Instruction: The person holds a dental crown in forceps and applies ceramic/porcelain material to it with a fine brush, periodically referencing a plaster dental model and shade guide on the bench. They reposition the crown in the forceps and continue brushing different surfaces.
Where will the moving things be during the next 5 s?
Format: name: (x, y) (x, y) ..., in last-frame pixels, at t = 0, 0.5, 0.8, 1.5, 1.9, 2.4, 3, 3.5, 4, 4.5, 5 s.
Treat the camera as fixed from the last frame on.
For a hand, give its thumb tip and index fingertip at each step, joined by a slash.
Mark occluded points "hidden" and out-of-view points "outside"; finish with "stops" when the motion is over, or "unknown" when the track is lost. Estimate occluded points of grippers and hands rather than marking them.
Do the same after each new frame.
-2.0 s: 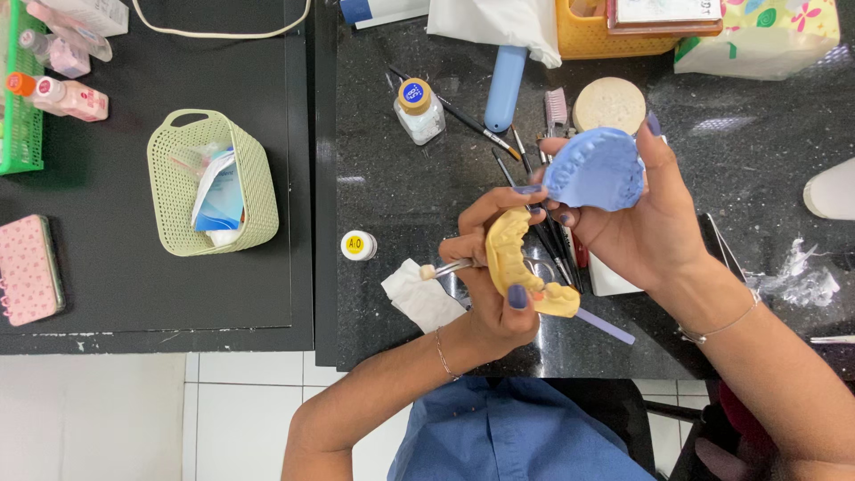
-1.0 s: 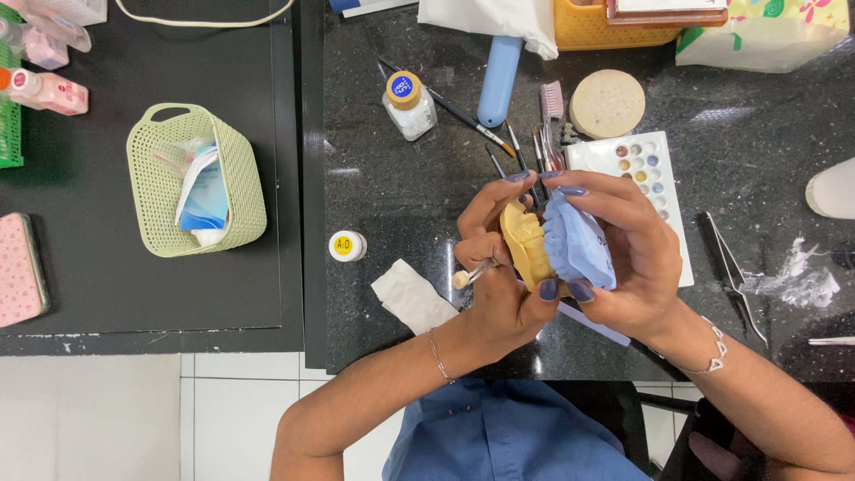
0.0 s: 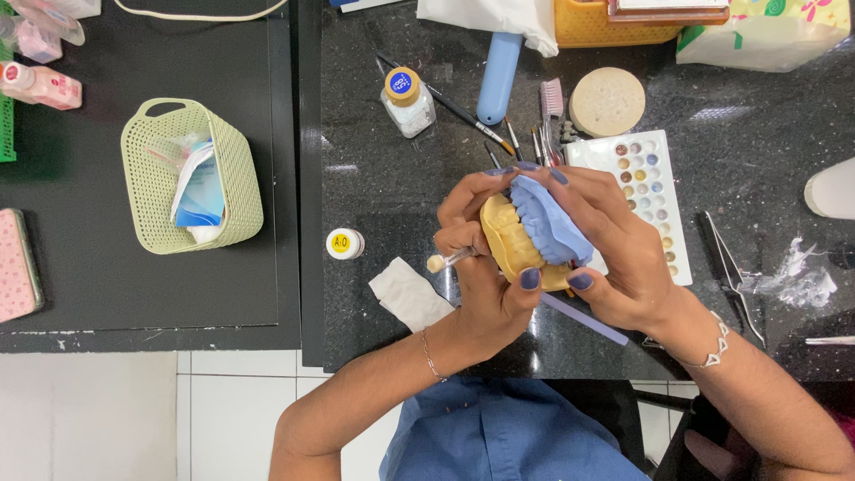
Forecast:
blue plaster dental model: (549, 222) (550, 210) (553, 214) (568, 210) (545, 215) (545, 219) (533, 217) (527, 220) (542, 209) (594, 166) (595, 166)
yellow plaster dental model: (514, 243) (517, 231) (519, 233) (545, 241) (529, 245) (541, 254) (537, 255) (500, 244) (524, 240) (571, 197) (574, 200)
metal forceps with dental crown: (458, 257) (460, 241) (464, 245) (480, 260) (464, 256) (459, 234) (457, 219) (452, 259) (468, 235) (475, 255) (579, 241)
left hand: (535, 270)/(493, 221) (552, 259)/(494, 211) (560, 265)/(498, 217) (540, 271)/(518, 225) (539, 260)/(500, 237) (506, 246)/(490, 237) (522, 238)/(492, 224) (545, 255)/(485, 242) (547, 244)/(498, 227) (486, 256)/(491, 239) (581, 252)/(574, 275)
right hand: (557, 267)/(548, 180) (523, 276)/(553, 180) (523, 260)/(563, 183) (523, 268)/(579, 184) (530, 259)/(567, 201) (523, 269)/(569, 205) (516, 268)/(555, 213) (516, 263)/(555, 211) (518, 252)/(567, 198) (553, 207)/(610, 149) (553, 197)/(605, 137)

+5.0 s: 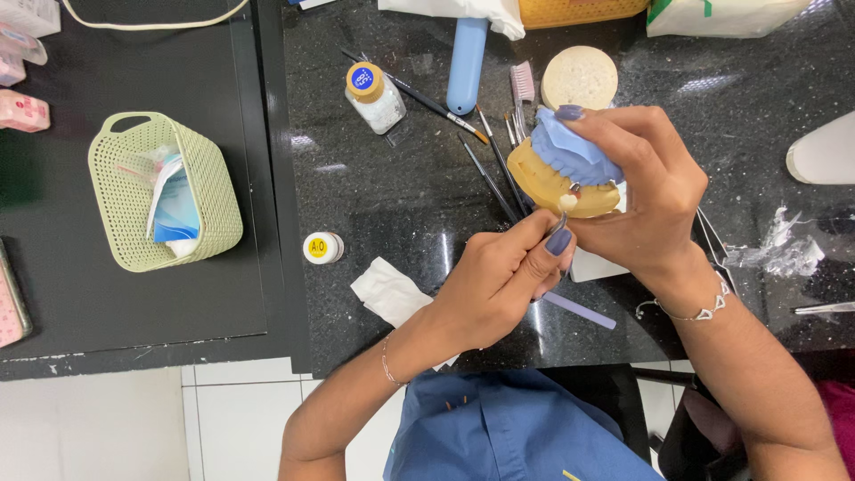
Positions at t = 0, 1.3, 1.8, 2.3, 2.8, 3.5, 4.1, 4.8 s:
blue plaster dental model: (572, 150) (576, 159) (579, 160) (572, 164) (553, 169) (550, 202) (543, 248) (546, 241)
yellow plaster dental model: (553, 186) (562, 201) (564, 202) (560, 205) (545, 209) (550, 240) (555, 286) (558, 277)
metal forceps with dental crown: (561, 227) (571, 244) (572, 245) (570, 246) (563, 246) (556, 283) (564, 330) (560, 312)
left hand: (563, 239)/(559, 262) (566, 259)/(571, 237) (566, 260)/(574, 235) (569, 260)/(571, 241) (564, 264)/(557, 273) (566, 292)/(570, 282) (580, 331)/(571, 342) (573, 318)/(566, 347)
right hand: (534, 185)/(578, 120) (563, 182)/(569, 147) (564, 193)/(570, 163) (577, 205)/(567, 155) (543, 211)/(543, 145) (533, 230)/(539, 174) (551, 259)/(534, 222) (546, 268)/(541, 212)

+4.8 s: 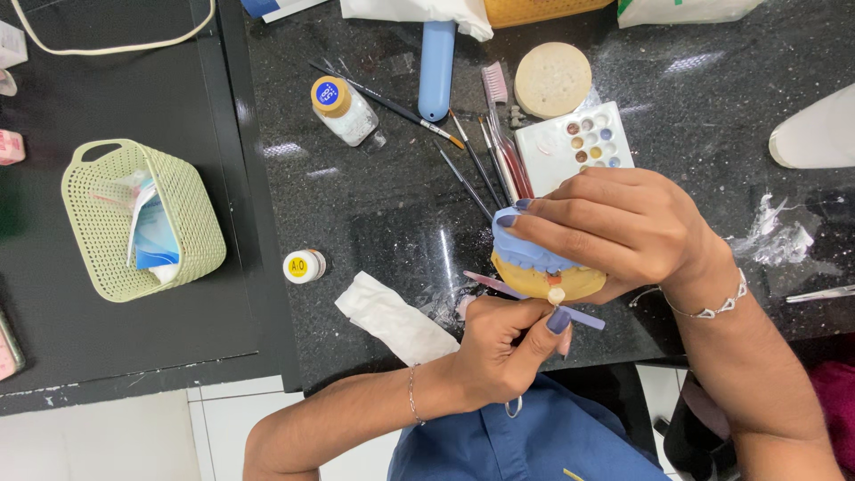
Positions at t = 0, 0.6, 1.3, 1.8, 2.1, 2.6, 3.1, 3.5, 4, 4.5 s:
blue plaster dental model: (529, 244) (528, 244) (538, 210) (540, 217) (541, 217) (543, 221) (541, 221) (544, 219) (561, 190) (583, 153)
yellow plaster dental model: (544, 281) (544, 280) (545, 248) (547, 254) (551, 255) (552, 258) (551, 258) (552, 257) (558, 230) (565, 196)
metal forceps with dental crown: (550, 313) (550, 312) (551, 297) (552, 283) (559, 279) (560, 283) (559, 284) (560, 284) (569, 371) (561, 323)
left hand: (563, 319)/(558, 348) (563, 319)/(559, 348) (566, 304)/(557, 320) (560, 293)/(551, 327) (563, 293)/(554, 326) (563, 296)/(555, 330) (564, 298)/(553, 330) (566, 298)/(551, 330) (578, 365)/(583, 376) (565, 332)/(596, 258)
right hand: (532, 271)/(522, 215) (532, 266)/(523, 214) (530, 238)/(543, 184) (532, 230)/(533, 188) (535, 228)/(536, 192) (538, 238)/(534, 198) (538, 240)/(536, 200) (536, 235)/(538, 198) (530, 216)/(560, 160) (528, 185)/(582, 116)

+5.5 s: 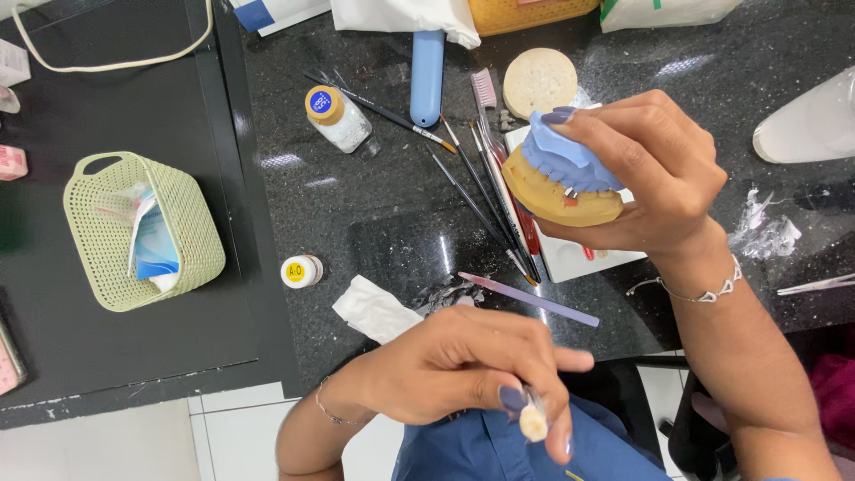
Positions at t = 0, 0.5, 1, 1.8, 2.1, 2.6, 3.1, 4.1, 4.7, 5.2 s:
blue plaster dental model: (566, 154) (554, 165) (551, 164) (536, 170) (535, 169) (536, 172) (534, 178) (389, 181) (380, 223) (406, 189)
yellow plaster dental model: (553, 196) (547, 207) (544, 208) (532, 213) (533, 213) (532, 215) (532, 219) hidden hidden (390, 249)
metal forceps with dental crown: (530, 401) (557, 378) (550, 313) (543, 300) (554, 290) (551, 289) (551, 285) (369, 248) (414, 273) (450, 269)
left hand: (519, 391)/(537, 425) (558, 374)/(565, 362) (546, 319)/(575, 306) (565, 325)/(570, 292) (534, 301)/(548, 255) (521, 295)/(537, 255) (522, 294)/(539, 251) (415, 229)/(399, 217) (451, 284)/(446, 255) (450, 260)/(488, 277)
right hand: (523, 188)/(566, 123) (518, 201)/(553, 136) (515, 206)/(550, 137) (514, 211)/(534, 146) (510, 216)/(538, 147) (513, 208)/(538, 147) (513, 207)/(531, 152) (431, 215)/(389, 198) (427, 273)/(386, 232) (413, 200)/(414, 164)

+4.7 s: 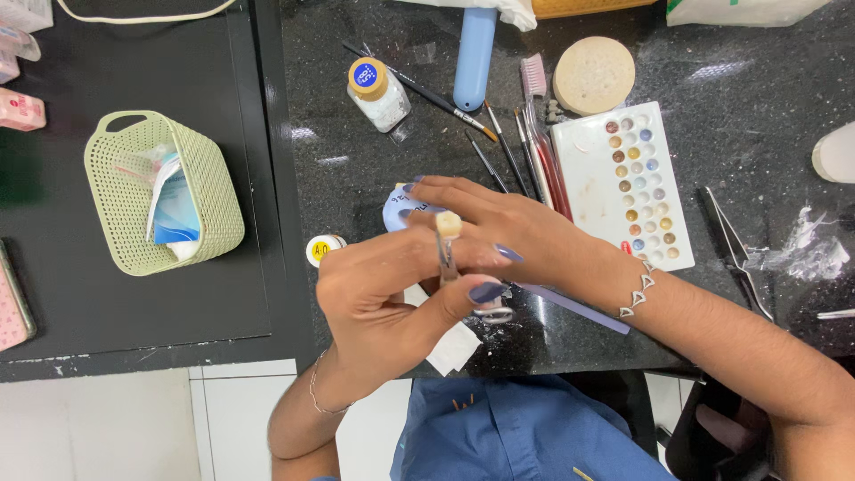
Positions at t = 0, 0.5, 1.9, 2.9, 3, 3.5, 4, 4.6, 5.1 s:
blue plaster dental model: (409, 208) (439, 176) stops
metal forceps with dental crown: (448, 265) (483, 263) (472, 294) (531, 353) (533, 359) (541, 369) (554, 348) (549, 351) (555, 356)
fine black-handled brush: (514, 170) (514, 170) (516, 171) (693, 179) (716, 219) (739, 268) (761, 332) (673, 360) (659, 368)
left hand: (485, 279)/(483, 249) (486, 255)/(520, 274) (481, 276)/(472, 267) (541, 350)/(543, 345) (542, 355)/(545, 350) (555, 360)/(556, 340) (564, 329)/(574, 319) (554, 332)/(549, 322) (558, 344)/(557, 328)
right hand: (449, 263)/(412, 218) (442, 187)/(445, 150) (519, 180)/(542, 174) (698, 182)/(721, 116) (702, 249)/(728, 191) (748, 368)/(758, 301) (827, 341)/(778, 301) (658, 363)/(683, 335) (659, 372)/(674, 341)

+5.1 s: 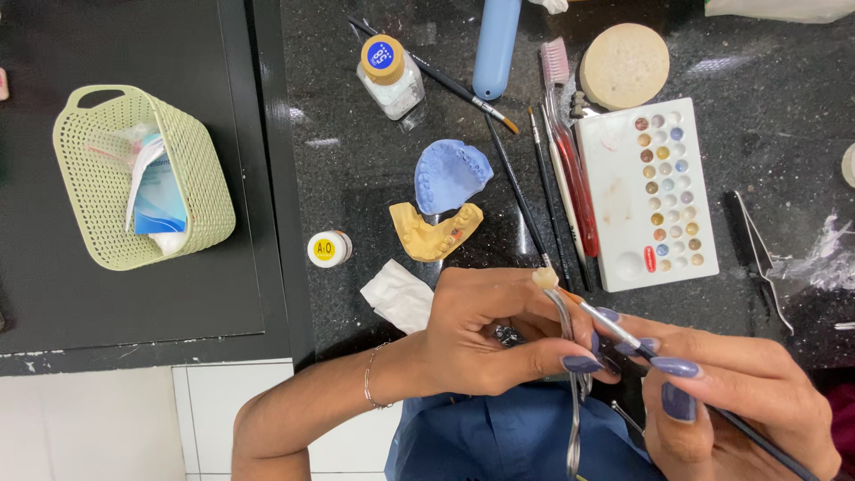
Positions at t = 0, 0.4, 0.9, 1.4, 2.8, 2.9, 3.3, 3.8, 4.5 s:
metal forceps with dental crown: (573, 366) (573, 353) (558, 335) (532, 274) (549, 277) (554, 288) (569, 330) (569, 341) (571, 348)
fine black-handled brush: (688, 385) (690, 369) hidden hidden (748, 332) (731, 335) (704, 337) (697, 351) (700, 360)
left hand: (578, 353)/(575, 336) (578, 336)/(577, 327) (565, 319)/(558, 313) (536, 240)/(548, 233) (553, 249)/(566, 245) (559, 264)/(576, 253) (579, 311)/(570, 309) (582, 327)/(575, 326) (584, 334)/(583, 325)
right hand: (678, 382)/(695, 351) (681, 363)/(687, 334) (763, 337)/(787, 311) (804, 329)/(835, 311) (721, 323)/(733, 291) (698, 308)/(708, 293) (700, 331)/(699, 312) (704, 336)/(702, 327) (693, 353)/(703, 337)

